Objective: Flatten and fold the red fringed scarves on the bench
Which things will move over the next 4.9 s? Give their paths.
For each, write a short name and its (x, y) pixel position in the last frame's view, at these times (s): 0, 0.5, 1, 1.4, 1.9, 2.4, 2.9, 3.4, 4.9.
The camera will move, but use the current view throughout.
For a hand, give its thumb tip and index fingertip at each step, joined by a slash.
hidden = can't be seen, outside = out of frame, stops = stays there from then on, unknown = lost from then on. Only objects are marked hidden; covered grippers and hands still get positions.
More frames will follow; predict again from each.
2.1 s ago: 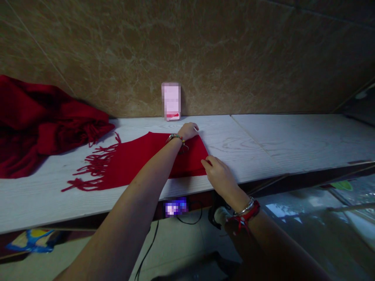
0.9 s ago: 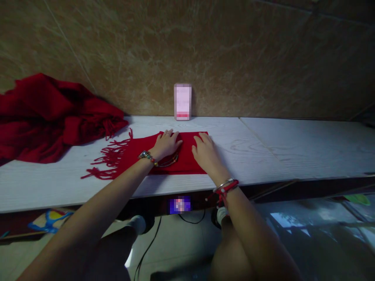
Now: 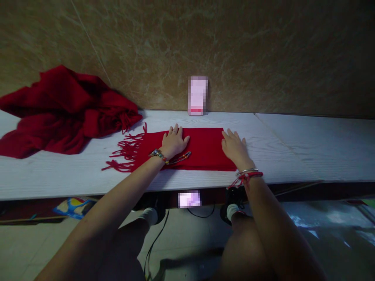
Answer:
left hand: (189, 136)/(182, 127) (184, 134)/(182, 129) (178, 133)/(177, 133) (172, 129)/(172, 130) (169, 131)/(170, 131) (184, 137)/(185, 128) (187, 142)/(184, 133) (187, 142)/(183, 133) (193, 144)/(190, 133)
right hand: (224, 139)/(221, 131) (196, 145)/(194, 137) (203, 149)/(199, 140) (196, 133)/(190, 127) (194, 134)/(190, 130) (200, 144)/(198, 135) (198, 141)/(194, 134) (225, 134)/(225, 126) (207, 151)/(203, 141)

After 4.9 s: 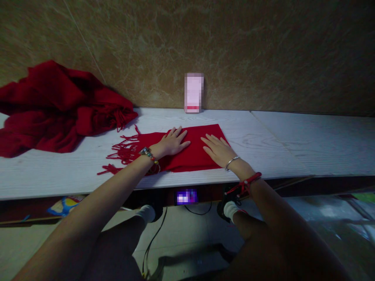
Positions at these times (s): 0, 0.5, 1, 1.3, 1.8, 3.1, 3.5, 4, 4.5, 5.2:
folded red fringed scarf: (185, 151) (185, 149) (184, 149) (187, 152) (199, 145) (190, 142) (189, 143) (190, 143) (195, 135) (193, 137)
left hand: (189, 141)/(186, 131) (174, 133)/(172, 127) (175, 132)/(175, 123) (185, 140)/(185, 132) (180, 140)/(180, 132) (175, 141)/(181, 135) (160, 148)/(163, 138) (159, 161)/(166, 148) (181, 172)/(179, 156) (168, 155)/(173, 155)
right hand: (203, 148)/(199, 139) (220, 142)/(217, 135) (196, 147)/(194, 136) (203, 151)/(200, 140) (234, 137)/(233, 131) (189, 165)/(183, 155) (200, 173)/(189, 170) (186, 171)/(182, 171) (187, 149)/(181, 145) (198, 151)/(190, 149)

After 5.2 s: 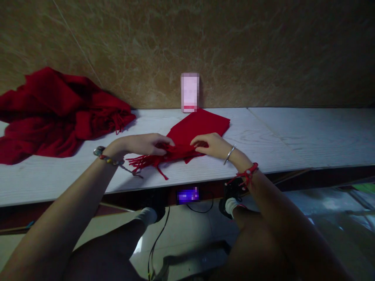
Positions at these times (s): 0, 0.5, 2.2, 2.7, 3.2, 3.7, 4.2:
folded red fringed scarf: (191, 136) (189, 142) (190, 138) (200, 132) stops
left hand: (167, 154)/(172, 155) (161, 148)/(159, 139) (156, 133)/(155, 136) (191, 114)/(190, 112) (180, 124)/(179, 118) (177, 120)/(179, 113) (173, 130)/(175, 123)
right hand: (196, 149)/(189, 148) (185, 173)/(183, 173) (194, 157)/(183, 158) (225, 123)/(227, 119) (212, 141)/(215, 133) (212, 141)/(214, 132) (209, 148)/(211, 138)

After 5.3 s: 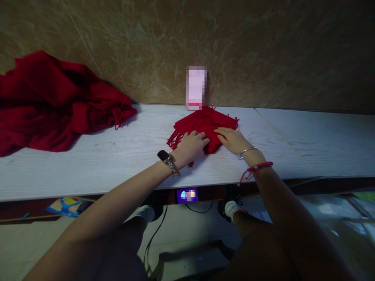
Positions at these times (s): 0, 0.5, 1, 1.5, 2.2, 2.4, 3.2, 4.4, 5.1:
folded red fringed scarf: (203, 130) (191, 139) (183, 141) stops
left hand: (204, 147)/(207, 143) (164, 145)/(172, 149) (160, 130)/(166, 129) unknown
right hand: (218, 135)/(212, 131) (203, 149)/(201, 148) (200, 144)/(194, 136) (199, 145)/(193, 148) (198, 152)/(192, 152) (198, 154)/(193, 156) (218, 153)/(209, 155) (197, 158)/(199, 158) (204, 154)/(198, 151)

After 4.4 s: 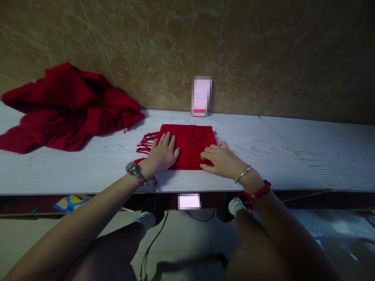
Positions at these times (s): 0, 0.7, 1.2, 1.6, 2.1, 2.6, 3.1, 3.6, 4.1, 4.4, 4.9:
right hand: (200, 164)/(202, 163) (207, 160)/(201, 157) (219, 159)/(213, 166) (204, 160)/(199, 156) (204, 163)/(196, 163) (216, 157)/(210, 165) (203, 160)/(197, 155) (205, 158)/(193, 157) (214, 159)/(207, 160) (216, 161)/(214, 164) (197, 147)/(189, 146)

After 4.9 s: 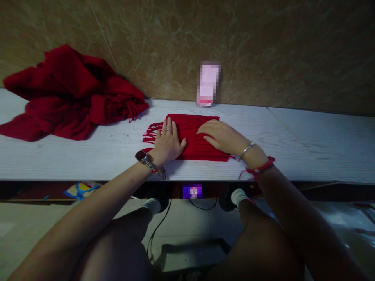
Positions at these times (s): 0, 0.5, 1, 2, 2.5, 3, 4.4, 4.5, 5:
left hand: (183, 139)/(173, 122) (181, 139)/(172, 126) (182, 130)/(181, 117) (183, 131)/(177, 118) (183, 132)/(178, 121) stops
right hand: (204, 137)/(196, 137) (220, 129)/(214, 128) (200, 135)/(198, 136) (204, 126)/(198, 125) (207, 125)/(205, 125) (201, 133)/(196, 133) (206, 146)/(202, 147) (212, 146)/(208, 148) (215, 143)/(213, 144)

